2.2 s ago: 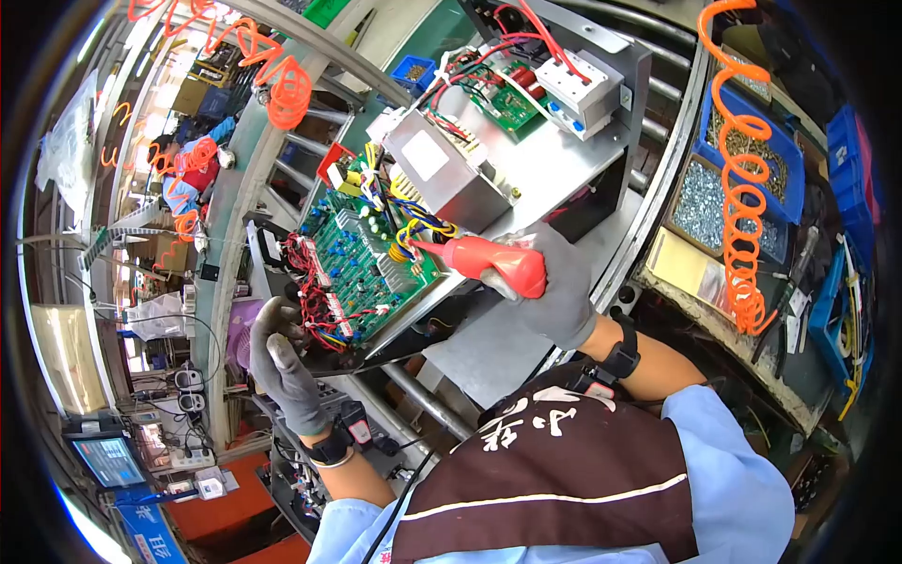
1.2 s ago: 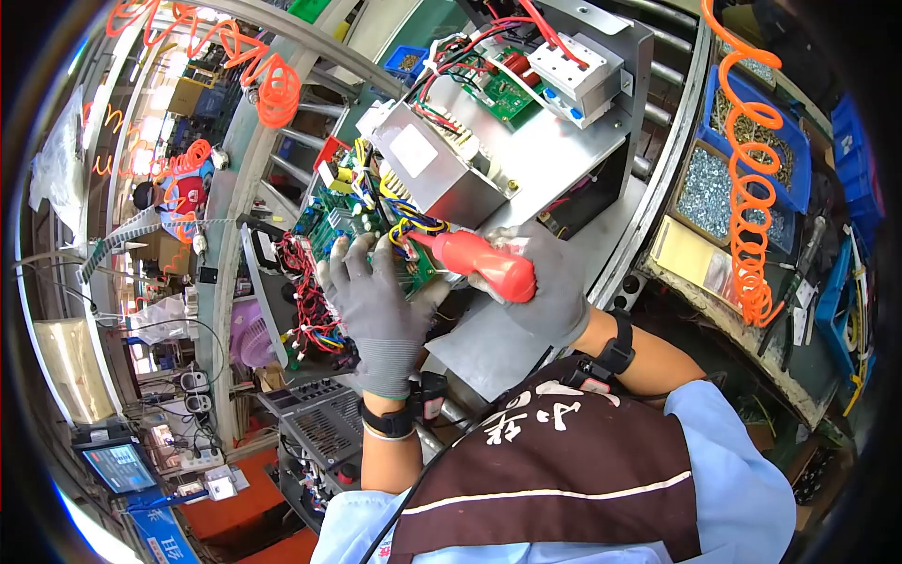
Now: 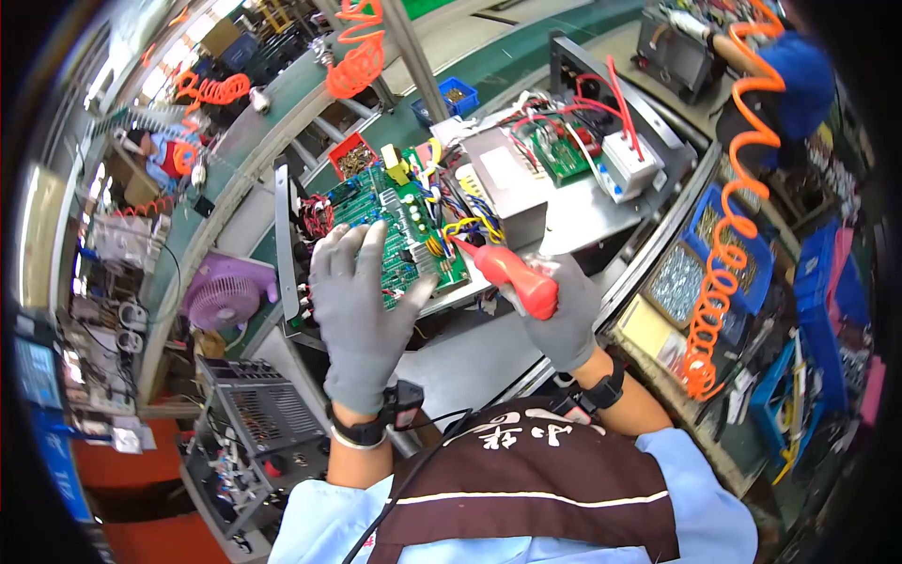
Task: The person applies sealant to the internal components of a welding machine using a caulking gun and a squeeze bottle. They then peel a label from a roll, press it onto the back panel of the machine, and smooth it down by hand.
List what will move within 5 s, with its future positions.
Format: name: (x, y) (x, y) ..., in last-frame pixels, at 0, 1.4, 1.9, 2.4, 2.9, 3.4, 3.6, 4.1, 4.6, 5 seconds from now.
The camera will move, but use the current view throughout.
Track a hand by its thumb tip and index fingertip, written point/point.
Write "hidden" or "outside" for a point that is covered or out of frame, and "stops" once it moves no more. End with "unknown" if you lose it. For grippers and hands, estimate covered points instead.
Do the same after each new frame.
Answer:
red squeeze bottle: (512, 275) (502, 270) (499, 267) (589, 304) (598, 205) (583, 181) (589, 184) (600, 178) (590, 137) (581, 107)
left hand: (423, 276)/(382, 227) (329, 274)/(319, 254) (331, 277)/(322, 258) (326, 274)/(317, 259) (317, 276)/(306, 257) stops
right hand: (503, 294)/(534, 270) (504, 290)/(523, 264) (501, 283)/(524, 264) (586, 320)/(618, 299) (598, 224)/(621, 205) (579, 205)/(597, 175) (583, 201)/(605, 174) (595, 196)/(611, 171) (587, 142)/(613, 128) (573, 110)/(596, 94)

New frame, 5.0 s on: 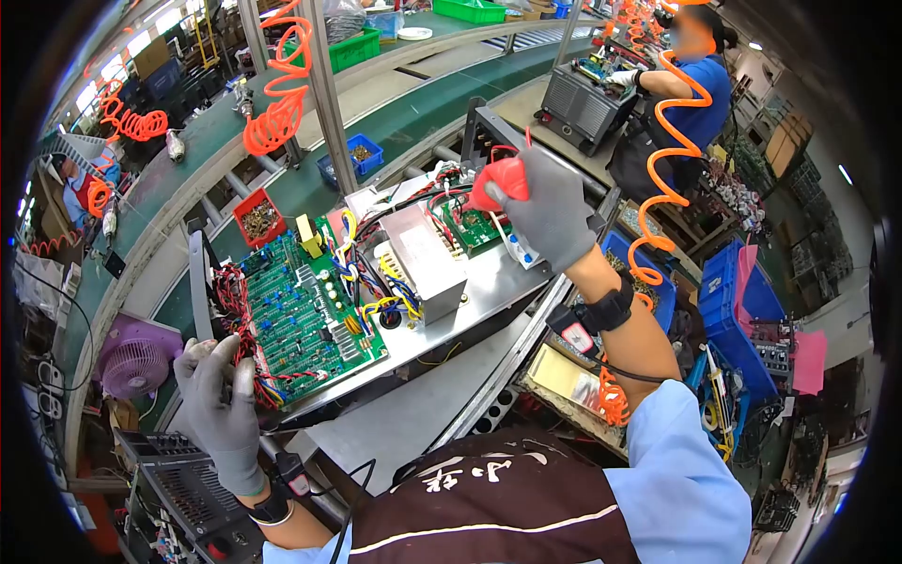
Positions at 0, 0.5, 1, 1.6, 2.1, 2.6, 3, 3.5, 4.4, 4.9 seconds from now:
red squeeze bottle: (500, 183) (507, 195) (518, 204) (480, 131) (465, 146) (466, 152) (498, 183) (497, 154) (486, 161) (629, 181)
left hand: (246, 365)/(233, 342) (241, 369)/(230, 344) (244, 367)/(231, 344) (243, 367)/(228, 343) (242, 370)/(230, 344) (244, 371)/(231, 345) (243, 376)/(227, 353) (241, 371)/(228, 348) (240, 371)/(229, 345) (224, 367)/(220, 348)
right hand: (493, 187)/(516, 171) (500, 197)/(523, 184) (510, 207)/(536, 193) (473, 121)/(491, 111) (455, 149)/(466, 126) (461, 163)/(466, 137) (492, 193)/(499, 164) (486, 165)/(495, 137) (482, 180)/(486, 147) (673, 183)/(638, 173)

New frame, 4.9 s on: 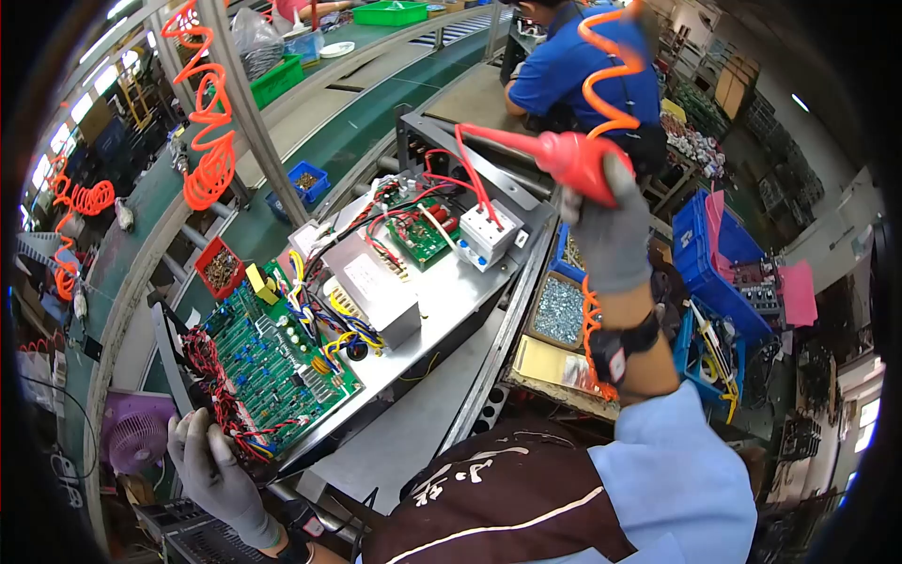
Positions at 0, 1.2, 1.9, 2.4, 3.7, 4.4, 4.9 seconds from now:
red squeeze bottle: (571, 159) (565, 284) (568, 289) stops
open welding machine with green circuit boards: (366, 303) (369, 305) (335, 329) (306, 340) (302, 331) (315, 323) (302, 343)
long white strip of barcode labels: (39, 248) (39, 248) (39, 248) (39, 248) (39, 248) (39, 248) (72, 338)
left hand: (207, 432)/(199, 415) (210, 428)/(170, 419) (141, 365)/(130, 362) (139, 291)/(117, 282) (430, 499)/(343, 446) (165, 343)/(151, 329) (180, 368)/(182, 360)
right hand: (615, 154)/(576, 150) (580, 290)/(572, 287) (449, 150)/(417, 151) (471, 225)/(457, 210) (456, 336)/(448, 320) (426, 303)/(430, 287) (353, 347)/(331, 320)

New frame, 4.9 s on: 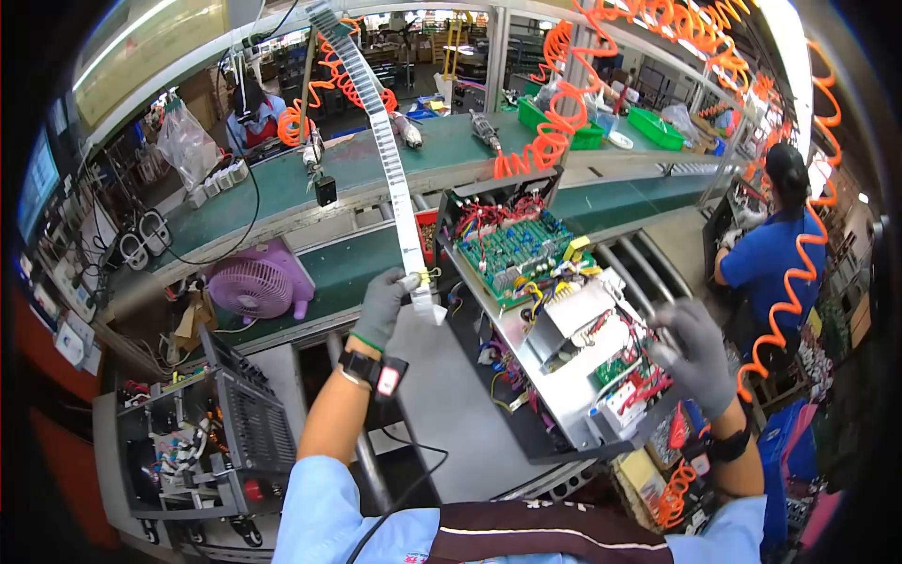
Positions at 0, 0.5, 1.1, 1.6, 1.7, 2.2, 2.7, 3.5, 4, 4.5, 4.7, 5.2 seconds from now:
long white strip of barcode labels: (392, 166) (396, 184) (378, 189) (296, 151) (283, 148) (356, 137) (363, 128) (365, 100) (366, 94) (369, 121) (362, 115) (358, 124)
left hand: (417, 277)/(421, 274) (432, 293)/(446, 294) (415, 310)/(426, 308) (371, 302)/(382, 299) (366, 298)/(377, 296) (345, 259)/(352, 253) (340, 240)/(345, 234) (341, 227)/(343, 224) (348, 223)/(350, 220) (344, 234)/(346, 228) (333, 234)/(337, 228) (327, 229)/(333, 228)
right hand: (659, 346)/(662, 324) (464, 294)/(459, 301) (432, 230)/(424, 256) (381, 228)/(364, 245) (366, 238)/(352, 248) (362, 226)/(359, 224) (358, 218)/(357, 219) (361, 210)/(357, 210) (364, 205)/(365, 207) (358, 226)/(356, 222) (354, 219)/(351, 219) (348, 212)/(344, 216)

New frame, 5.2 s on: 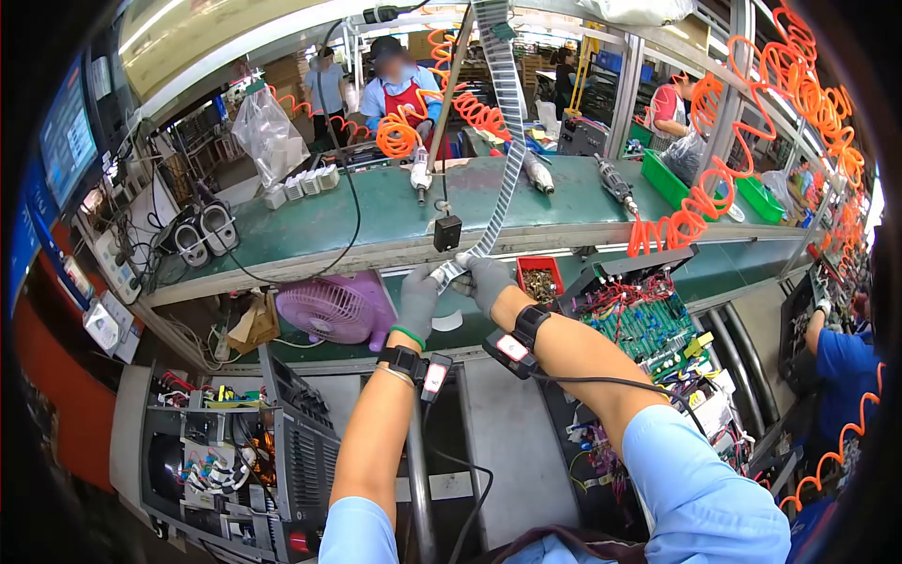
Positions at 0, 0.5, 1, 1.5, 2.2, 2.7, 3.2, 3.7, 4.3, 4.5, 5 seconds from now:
long white strip of barcode labels: (513, 162) (513, 156) (516, 205) (562, 203) (632, 263) (616, 271) (625, 278) (636, 292) (643, 314) (638, 314) (646, 331)
left hand: (438, 272)/(444, 271) (433, 270)/(438, 272) (491, 322)/(496, 320) (521, 336)/(537, 326) (603, 390)/(605, 383) (608, 391)/(614, 386) (616, 399)/(621, 391) (627, 409)/(632, 409) (615, 427)/(625, 427) (612, 429)/(624, 425) (652, 473)/(650, 443)
right hand: (463, 255)/(457, 257) (452, 255)/(451, 258) (494, 299)/(491, 301) (535, 327)/(525, 312) (626, 330)/(600, 344) (626, 419)/(649, 341) (646, 439)/(667, 344) (643, 458)/(655, 373) (663, 465)/(669, 375) (669, 452)/(649, 427) (649, 460)/(636, 465)

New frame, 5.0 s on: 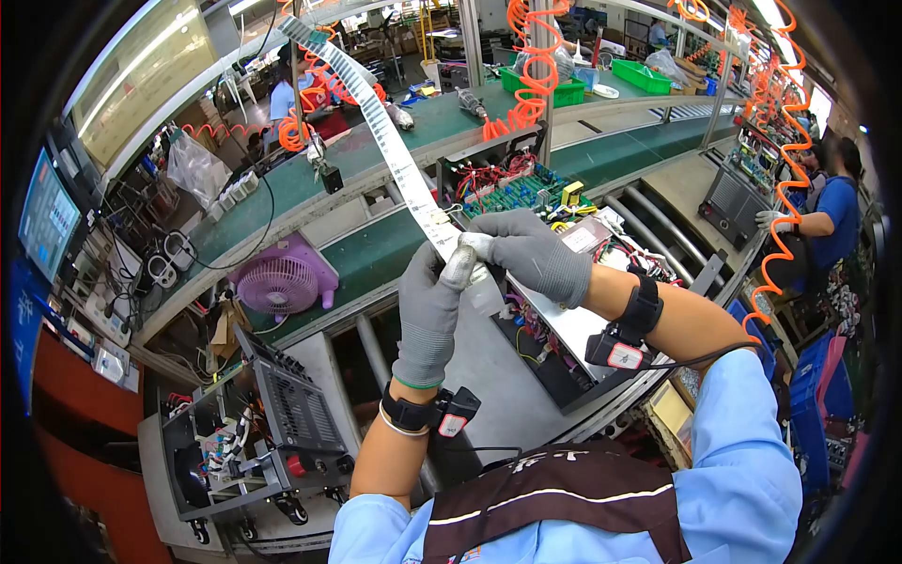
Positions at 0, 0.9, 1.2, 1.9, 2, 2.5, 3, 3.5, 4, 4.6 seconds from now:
long white strip of barcode labels: (396, 155) (371, 163) (365, 163) (371, 164) (377, 163) (376, 158) (395, 154) (419, 187) (426, 183) (428, 190)
small white barcode label: hidden hidden hidden (456, 280) (457, 281) (455, 287) (462, 287) (715, 349) (678, 336) (686, 319)
left hand: (456, 245)/(466, 236) (432, 247)/(454, 250) (414, 251)/(442, 251) (337, 306)/(436, 260) (339, 298)/(434, 256) (429, 262)/(449, 262) (433, 265)/(450, 261) (467, 277)/(470, 277) (449, 266)/(462, 264) (454, 271)/(463, 268)
right hand: (464, 244)/(469, 259) (470, 245)/(469, 253) (473, 290)/(470, 254) (470, 290)/(456, 261) (471, 290)/(456, 264) (472, 290)/(462, 273) (486, 297)/(477, 286) (738, 348)/(739, 329) (686, 339)/(693, 318) (690, 320)/(701, 307)

